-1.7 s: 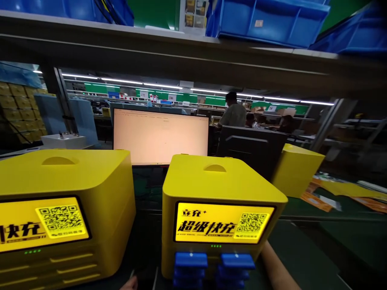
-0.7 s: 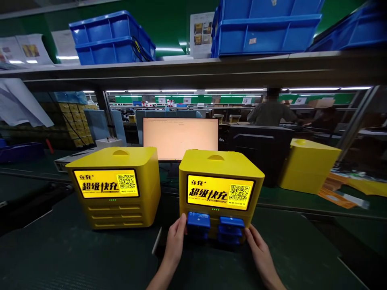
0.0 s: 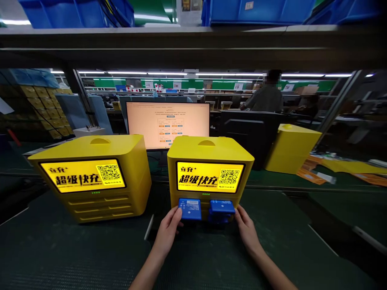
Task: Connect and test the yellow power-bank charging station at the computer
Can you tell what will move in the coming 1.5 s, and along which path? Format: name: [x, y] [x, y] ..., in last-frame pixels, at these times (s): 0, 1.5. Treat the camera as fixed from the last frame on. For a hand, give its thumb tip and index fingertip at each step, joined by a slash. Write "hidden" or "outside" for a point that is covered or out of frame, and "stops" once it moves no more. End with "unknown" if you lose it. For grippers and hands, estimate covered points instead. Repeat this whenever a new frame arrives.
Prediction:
left hand: [180, 209]/[182, 207] [183, 216]/[184, 213]

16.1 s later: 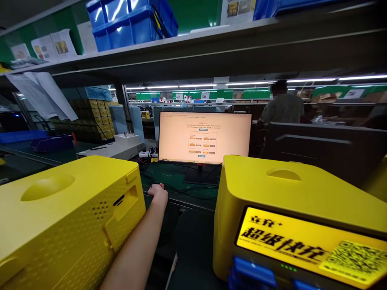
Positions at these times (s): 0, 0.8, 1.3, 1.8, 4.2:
yellow power-bank charging station: [67, 222] [67, 222] [67, 222] hidden [109, 194]
left hand: [166, 171]/[164, 173] [169, 244]/[177, 245] [184, 256]/[195, 236] unknown

